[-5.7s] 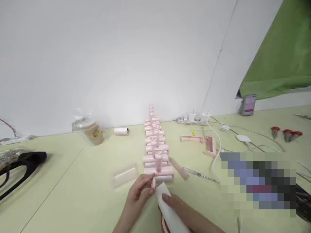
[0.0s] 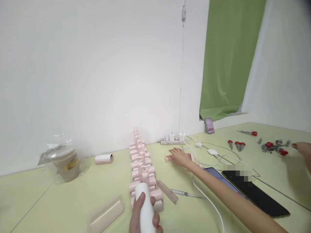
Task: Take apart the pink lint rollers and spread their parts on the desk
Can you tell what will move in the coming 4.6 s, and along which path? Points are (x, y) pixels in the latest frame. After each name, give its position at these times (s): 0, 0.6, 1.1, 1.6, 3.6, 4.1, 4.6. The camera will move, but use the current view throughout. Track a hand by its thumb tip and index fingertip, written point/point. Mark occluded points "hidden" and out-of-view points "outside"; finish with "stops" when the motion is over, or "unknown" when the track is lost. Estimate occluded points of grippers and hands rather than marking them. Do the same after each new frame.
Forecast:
white adhesive roll: hidden (134, 214) (135, 225) (141, 226) hidden outside (161, 231)
pink roller frame: (173, 158) (182, 168) (151, 211) (157, 219) hidden (161, 231) (164, 220)
translucent pink roller cover: (106, 216) (106, 216) (106, 216) (106, 216) (106, 216) (106, 216) outside
assembled pink lint roller: (148, 196) (148, 196) (148, 196) (148, 196) (148, 196) (148, 196) (160, 194)
right hand: (168, 157)/(167, 152) (173, 155)/(167, 159) (140, 202)/(140, 187) (145, 194)/(142, 195) outside outside/(149, 223) (166, 232)/(159, 211)

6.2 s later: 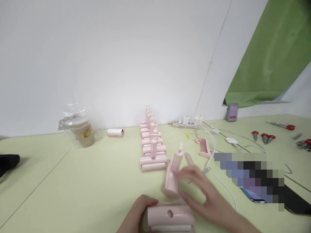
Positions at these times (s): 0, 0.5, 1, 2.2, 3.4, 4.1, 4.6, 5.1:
white adhesive roll: (171, 228) (163, 208) (158, 193) (165, 196) (168, 209) stops
pink roller frame: (171, 215) (162, 197) (156, 183) (165, 187) (160, 204) (161, 203) (167, 201) (174, 200)
translucent pink roller cover: (171, 231) (164, 212) (159, 198) (166, 200) (170, 214) (170, 212) (171, 214) (171, 216)
translucent pink handle: (190, 161) (192, 165) (194, 168) (162, 181) hidden hidden hidden (165, 185)
pink heart-shaped handle cap: (198, 141) (198, 141) (198, 141) (198, 141) (198, 141) (198, 141) (193, 144) (188, 148)
assembled pink lint roller: (172, 177) (174, 161) (169, 146) stops
right hand: (180, 194)/(172, 174) (175, 171)/(176, 143) (181, 153)/(182, 150) (164, 179)/(170, 178) (159, 192)/(161, 191) (168, 193)/(166, 197) (189, 138)/(188, 141) (184, 138)/(184, 133)

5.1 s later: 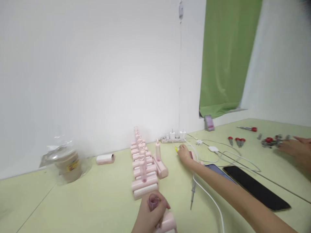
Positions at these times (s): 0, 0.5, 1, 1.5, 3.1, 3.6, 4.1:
white adhesive roll: outside outside (155, 232) hidden (154, 195) stops
pink roller frame: (166, 223) (155, 224) (155, 224) (155, 224) (152, 190) stops
translucent pink roller cover: outside outside hidden hidden hidden (154, 204) (154, 204)
translucent pink handle: (154, 206) (154, 207) (156, 211) (157, 214) (148, 182) stops
pink heart-shaped handle cap: (171, 164) (166, 170) (154, 192) (153, 195) (146, 168) stops
white adhesive roll: (105, 158) (105, 158) (105, 158) (105, 158) (108, 157) (104, 177) (160, 225)
translucent pink roller cover: (105, 162) (105, 162) (105, 162) (105, 162) (108, 161) (105, 183) outside
left hand: (168, 197)/(164, 208) (143, 192)/(165, 210) (142, 191)/(164, 205) (154, 197)/(158, 196) (110, 156)/(109, 151) (106, 180)/(101, 177) (160, 216)/(158, 216)
right hand: (172, 153)/(172, 148) (165, 164)/(164, 172) (154, 196)/(151, 193) (150, 199)/(151, 211) unknown

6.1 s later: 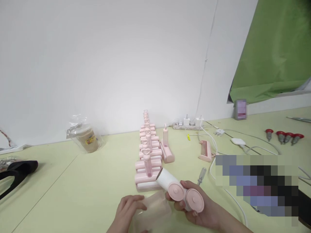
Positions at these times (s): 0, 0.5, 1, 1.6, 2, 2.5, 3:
white adhesive roll: (168, 181) (167, 177) (169, 175) (168, 206) (167, 211) (155, 198) (169, 196)
round pink end cap: (176, 192) (177, 191) (170, 188) (152, 195) (151, 203) (132, 191) (148, 198)
round pink end cap: (195, 200) (193, 200) (191, 195) (194, 228) (193, 229) (204, 228) (191, 194)
right hand: (178, 181)/(166, 192) (174, 183)/(172, 191) (177, 177)/(172, 185) (175, 218)/(159, 191) (177, 228)/(156, 194) (185, 217)/(162, 189) (179, 173)/(172, 170)

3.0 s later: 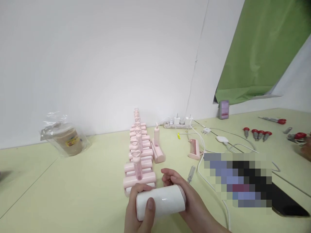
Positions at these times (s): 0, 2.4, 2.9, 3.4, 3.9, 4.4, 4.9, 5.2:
white adhesive roll: (161, 202) hidden hidden hidden (122, 211) (128, 210) (145, 224) (144, 232)
round pink end cap: (183, 197) hidden hidden hidden hidden outside outside hidden
pink roller frame: (195, 149) (181, 150) (180, 152) (185, 157) (186, 153) (175, 186) (158, 216) (159, 224)
translucent pink handle: hidden hidden hidden hidden (171, 149) (166, 142) stops
right hand: (171, 175)/(163, 172) (177, 150)/(180, 147) (177, 150)/(180, 152) (180, 153)/(181, 154) (179, 152)/(179, 151) (168, 163)/(160, 163) (146, 198)/(145, 183) (152, 206)/(149, 185)

